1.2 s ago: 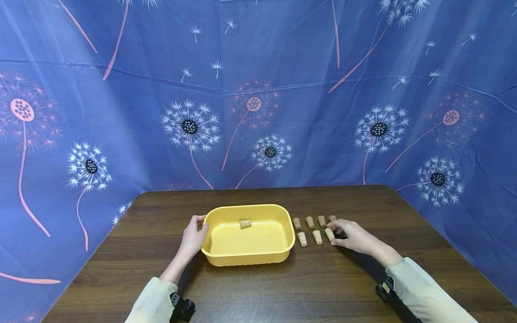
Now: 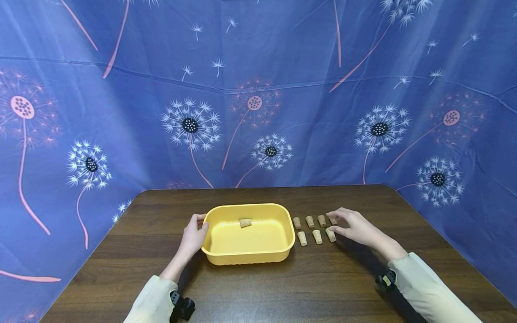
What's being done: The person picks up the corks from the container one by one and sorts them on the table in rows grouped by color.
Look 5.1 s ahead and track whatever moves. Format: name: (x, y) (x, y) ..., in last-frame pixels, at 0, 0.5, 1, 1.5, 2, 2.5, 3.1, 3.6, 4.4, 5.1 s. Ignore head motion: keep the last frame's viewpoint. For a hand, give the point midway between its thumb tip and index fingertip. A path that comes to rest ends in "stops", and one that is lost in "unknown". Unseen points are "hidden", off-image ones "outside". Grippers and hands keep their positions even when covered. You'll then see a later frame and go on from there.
light tan cork: (246, 223) (246, 223) (246, 223) (246, 223) (246, 223) (246, 223) (246, 223) (246, 223) (244, 227) (242, 233)
right hand: (335, 224) (320, 218) (301, 217) (285, 216) (271, 218) (259, 217) (249, 223) (250, 227) (251, 231) (245, 238)

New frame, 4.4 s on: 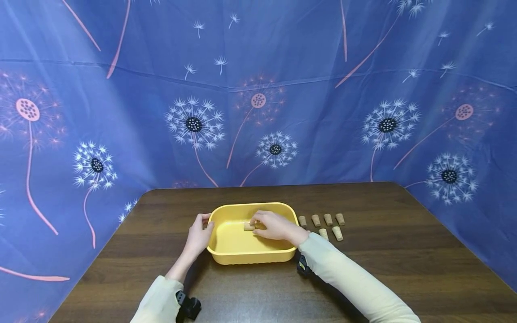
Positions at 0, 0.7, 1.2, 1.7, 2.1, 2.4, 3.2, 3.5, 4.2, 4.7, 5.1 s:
light tan cork: (249, 226) (247, 232) (255, 231) (256, 230) (255, 230) (255, 231) (253, 226) (258, 224) (270, 217) (284, 212) (296, 212)
right hand: (256, 231) (251, 237) (255, 237) (257, 235) (258, 236) (257, 236) (255, 230) (260, 228) (273, 221) (288, 215) (300, 215)

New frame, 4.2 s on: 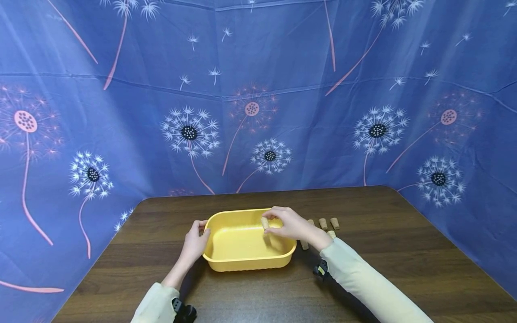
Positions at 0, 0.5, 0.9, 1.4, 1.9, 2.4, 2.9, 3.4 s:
light tan cork: (265, 223) (279, 217) (291, 216) (302, 219) (321, 219) (333, 227) (341, 231) (345, 236)
right hand: (268, 226) (283, 220) (294, 220) (307, 222) (325, 222) (339, 229) (348, 234) (351, 240)

